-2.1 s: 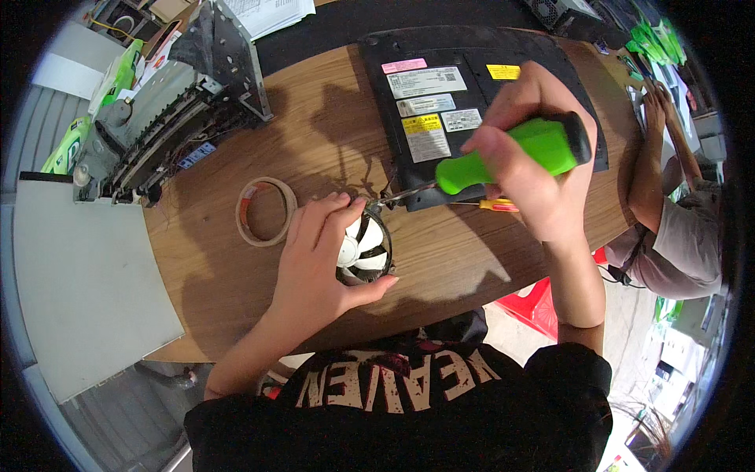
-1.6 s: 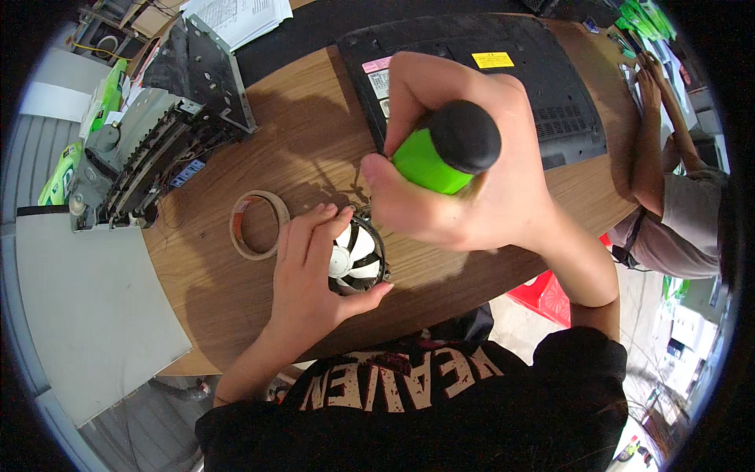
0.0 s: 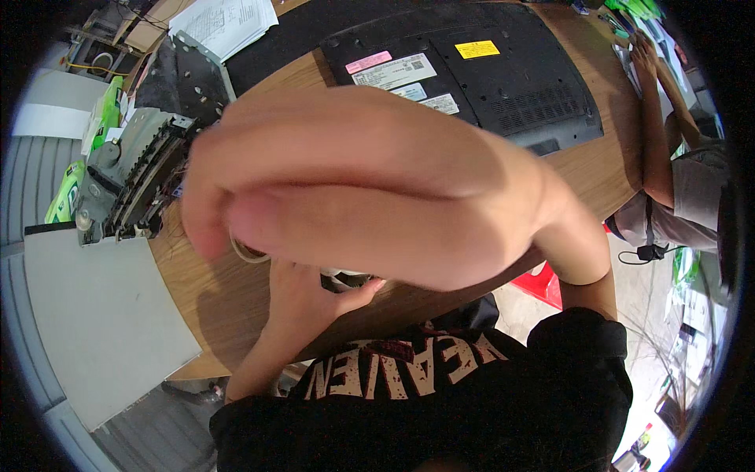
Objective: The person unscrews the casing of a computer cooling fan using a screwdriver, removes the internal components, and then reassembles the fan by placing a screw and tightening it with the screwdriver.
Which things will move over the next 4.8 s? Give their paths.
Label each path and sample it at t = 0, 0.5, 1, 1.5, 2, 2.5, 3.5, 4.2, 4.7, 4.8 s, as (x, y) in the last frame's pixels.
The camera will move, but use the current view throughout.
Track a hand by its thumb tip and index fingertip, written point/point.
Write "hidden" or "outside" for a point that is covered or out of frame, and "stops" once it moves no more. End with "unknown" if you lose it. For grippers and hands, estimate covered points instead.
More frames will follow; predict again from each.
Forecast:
green-handled screwdriver: hidden hidden (294, 240) (320, 258) (272, 233) (331, 148) (324, 159) (564, 187) (557, 204) (560, 209)
white-bladed cooling fan with heatsink: (342, 278) (343, 271) (339, 257) (342, 254) (346, 258) (343, 254) (339, 255) (258, 170) (288, 132) (287, 123)
left hand: (372, 290)/(339, 236) (370, 287)/(340, 230) (365, 278)/(325, 214) (377, 284)/(336, 217) (378, 281)/(342, 223) (377, 281)/(340, 216) (369, 285)/(335, 216) (216, 172)/(276, 140) (314, 148)/(286, 97) (311, 138)/(293, 91)
right hand: (262, 260)/(266, 244) (267, 236)/(269, 196) (288, 297)/(270, 290) (351, 299)/(261, 291) (239, 299)/(218, 275) (300, 144)/(342, 72) (278, 175)/(279, 115) (617, 157)/(627, 138) (598, 173)/(614, 154) (600, 178)/(616, 162)

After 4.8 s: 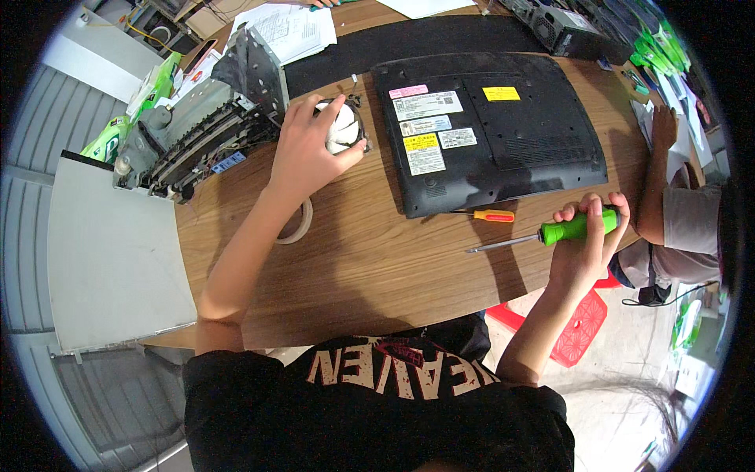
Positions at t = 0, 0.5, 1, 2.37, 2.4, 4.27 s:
green-handled screwdriver: (559, 231) (554, 236) (551, 241) (547, 244) stops
left hand: (353, 143)/(345, 100) (346, 169)/(332, 123) (330, 169)/(300, 110) (301, 134)/(293, 115) (299, 133)/(293, 114) (286, 110)/(302, 105)
right hand: (596, 204)/(613, 192) (588, 208)/(600, 197) (585, 215)/(597, 203) (580, 216)/(593, 204) (580, 215)/(594, 204) (577, 222)/(591, 211)

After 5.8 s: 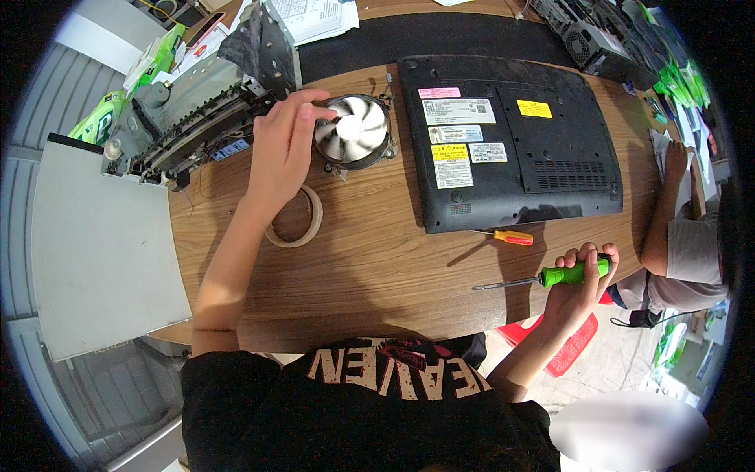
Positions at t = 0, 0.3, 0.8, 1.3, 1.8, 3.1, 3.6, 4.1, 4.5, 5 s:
left hand: (307, 102)/(323, 97) (312, 106)/(328, 102) (298, 97)/(323, 98) (313, 103)/(332, 102) (307, 100)/(325, 108) (304, 94)/(334, 104) (321, 103)/(338, 103) (320, 109)/(349, 119) (318, 104)/(339, 101) (312, 96)/(334, 98)

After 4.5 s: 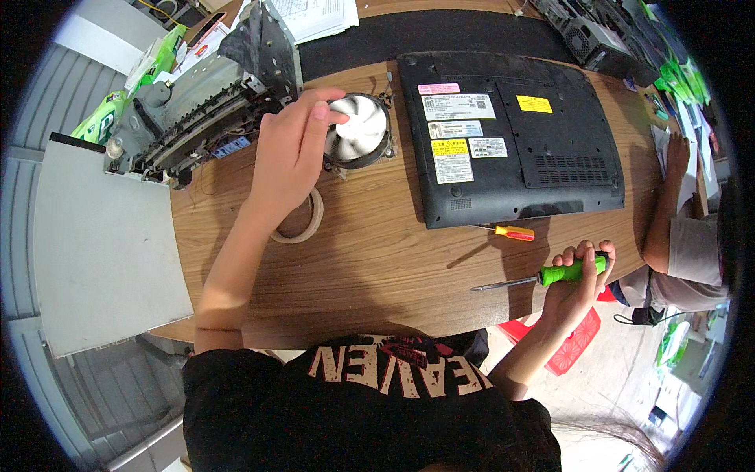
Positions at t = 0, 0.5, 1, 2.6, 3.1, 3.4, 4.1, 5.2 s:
left hand: (317, 100)/(338, 97) (311, 93)/(333, 95) (317, 101)/(336, 104) (337, 122)/(341, 106) (305, 103)/(320, 109) (304, 99)/(317, 93) (322, 107)/(336, 95) (316, 108)/(328, 98)

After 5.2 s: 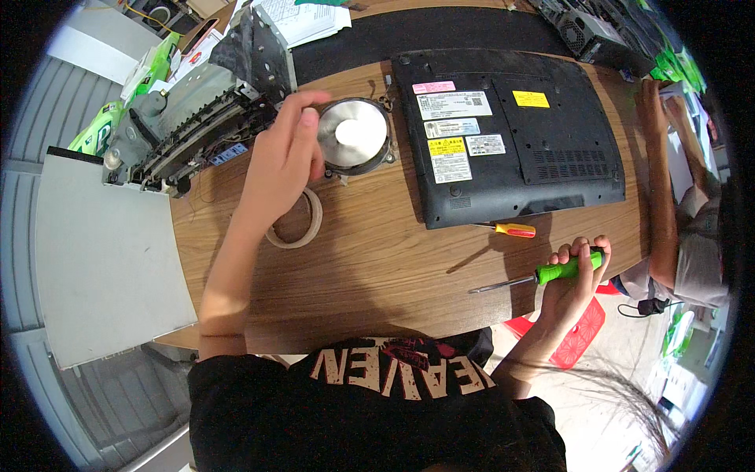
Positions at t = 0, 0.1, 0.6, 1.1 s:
left hand: (308, 113)/(320, 102) (305, 112)/(314, 99) (302, 113)/(318, 122) (323, 121)/(326, 106)

